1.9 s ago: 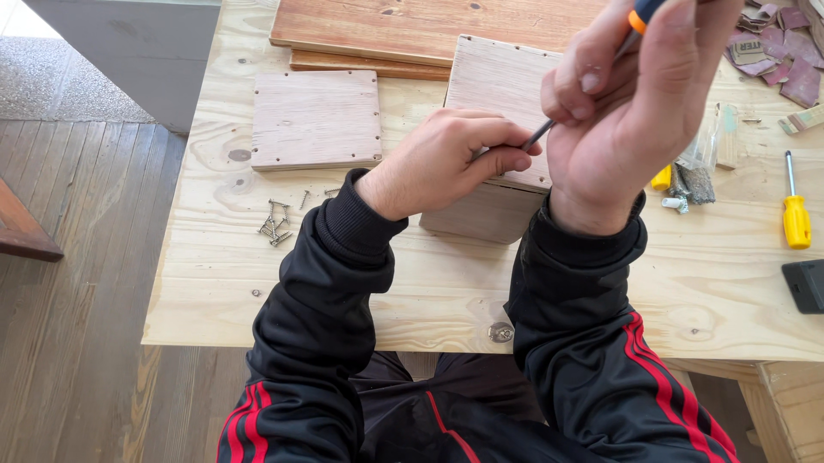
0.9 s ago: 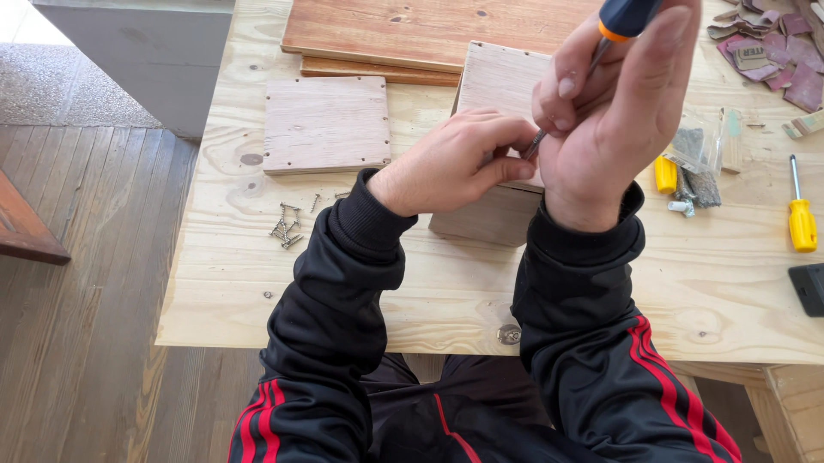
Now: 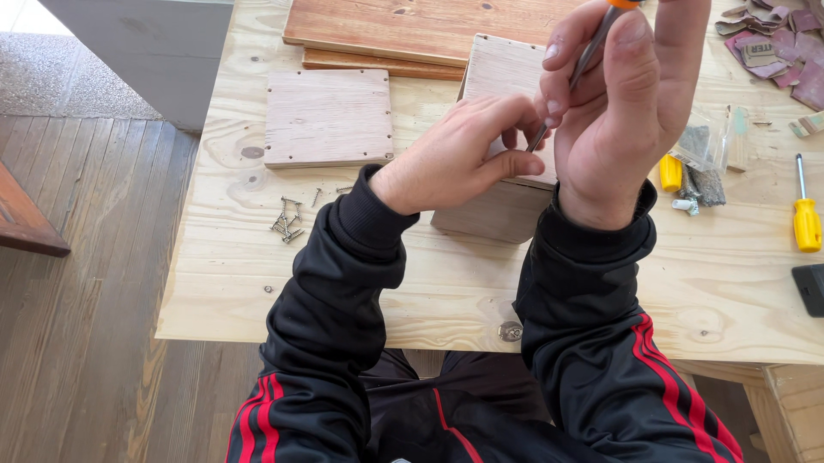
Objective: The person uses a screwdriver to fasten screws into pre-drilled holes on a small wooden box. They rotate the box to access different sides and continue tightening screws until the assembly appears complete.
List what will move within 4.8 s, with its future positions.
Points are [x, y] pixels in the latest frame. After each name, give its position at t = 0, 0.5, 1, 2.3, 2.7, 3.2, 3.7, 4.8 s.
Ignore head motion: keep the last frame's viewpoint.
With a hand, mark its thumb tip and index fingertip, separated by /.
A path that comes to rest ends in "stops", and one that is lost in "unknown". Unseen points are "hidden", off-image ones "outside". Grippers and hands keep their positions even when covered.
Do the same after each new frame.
screwdriver with blue and orange handle: [595, 45] [586, 53] [586, 45] [602, 40] [610, 41] [628, 43] [632, 40] [562, 61]
left hand: [542, 166]/[525, 144] [551, 172]/[516, 146] [548, 176]/[516, 149] [535, 174]/[537, 153] [540, 178]/[538, 144] [548, 176]/[537, 154] [556, 170]/[526, 149] [396, 136]/[387, 142]
right hand: [634, 21]/outside [611, 30]/outside [605, 32]/outside [584, 49]/[579, 1] [586, 52]/[581, 1] [621, 56]/[592, 1] [629, 52]/outside [557, 64]/[538, 54]

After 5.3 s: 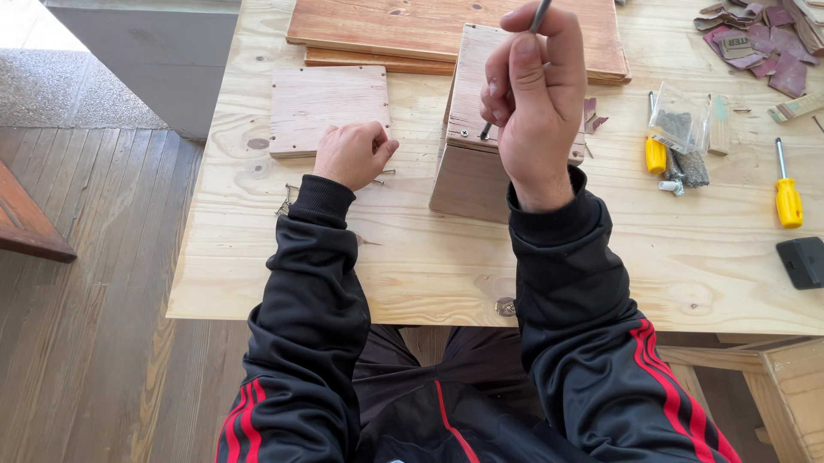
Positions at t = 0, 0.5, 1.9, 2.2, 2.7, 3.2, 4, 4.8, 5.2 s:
screwdriver with blue and orange handle: [534, 27] [537, 26] [527, 19] [540, 18] [539, 15] [540, 31] [534, 10] [537, 18] [535, 21]
left hand: [394, 142]/[381, 150] [395, 137]/[378, 147] [395, 115]/[382, 128] [410, 91]/[409, 92] [503, 116]/[514, 117] [502, 120]/[508, 127] [510, 132]/[479, 124] [519, 144]/[476, 126] [513, 145]/[479, 128]
right hand: [524, 38]/[509, 32] [528, 34]/[512, 28] [527, 27]/[503, 16] [530, 27]/[518, 37] [544, 17]/outside outside outside/[540, 4] outside outside

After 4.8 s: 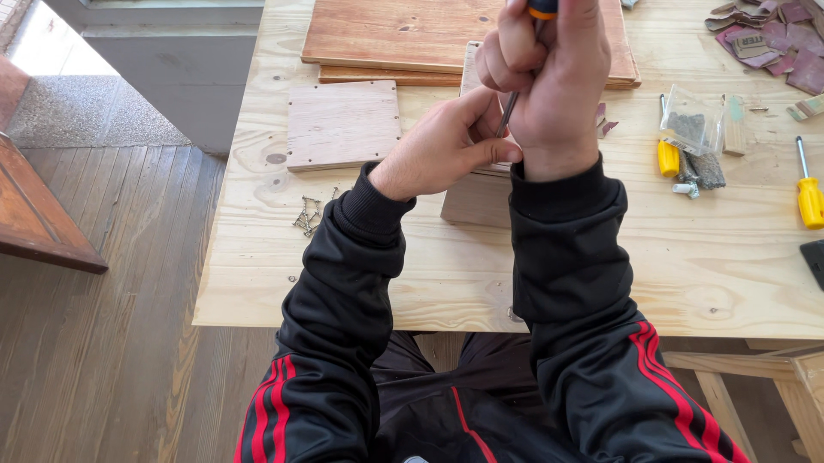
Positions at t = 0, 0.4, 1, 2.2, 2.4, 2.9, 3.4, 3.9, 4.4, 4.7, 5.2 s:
left hand: [524, 152]/[482, 136] [519, 154]/[485, 138] [503, 139]/[506, 146] [513, 145]/[483, 133] [513, 144]/[485, 131] [505, 145]/[485, 137] [512, 144]/[482, 131] [508, 148]/[499, 143] [517, 145]/[484, 132] [520, 148]/[483, 131] [504, 139]/[502, 139]
right hand: outside/[515, 20] outside outside/[560, 13] outside/[543, 30] outside/[543, 24] outside/[539, 8] outside/[535, 25] outside/[547, 11] outside/[532, 45] outside/[546, 53] outside/[556, 50]

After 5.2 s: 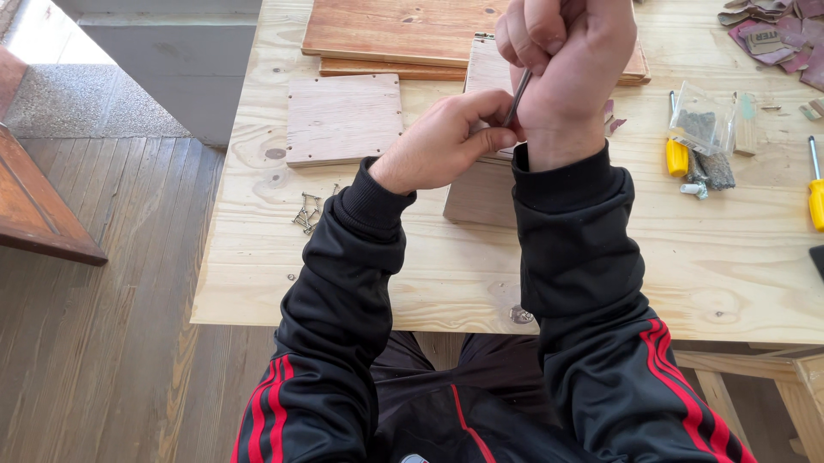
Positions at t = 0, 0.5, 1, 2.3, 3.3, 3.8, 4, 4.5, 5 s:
screwdriver with blue and orange handle: [543, 36] [540, 33] [542, 32] [541, 18] [553, 17] [545, 20] stops
left hand: [512, 136]/[510, 135] [520, 138]/[503, 133] [526, 141]/[494, 128] [519, 135]/[489, 130] [527, 132]/[499, 122] [515, 127]/[501, 126] [521, 128]/[503, 124] [530, 132]/[492, 121] [524, 127]/[498, 122]
right hand: outside/[571, 42] outside/[559, 29] outside/[568, 39] outside outside outside outside outside/[580, 3] outside

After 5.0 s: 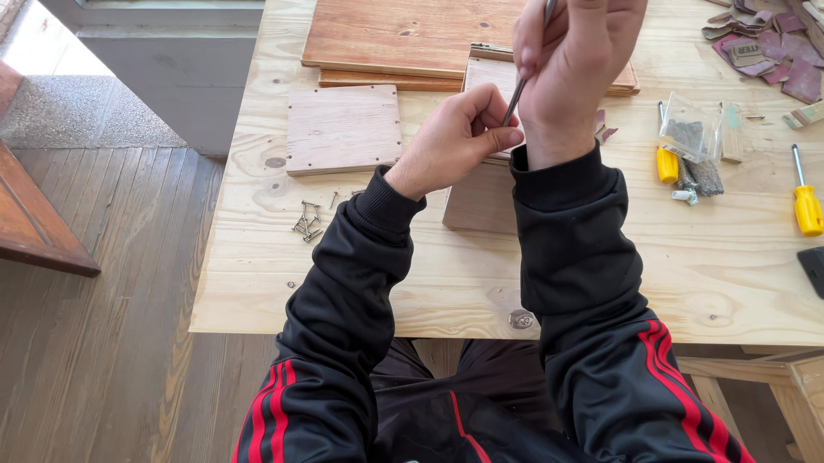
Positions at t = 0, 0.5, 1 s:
left hand: [522, 136]/[497, 131] [527, 138]/[496, 129] [518, 131]/[511, 140]

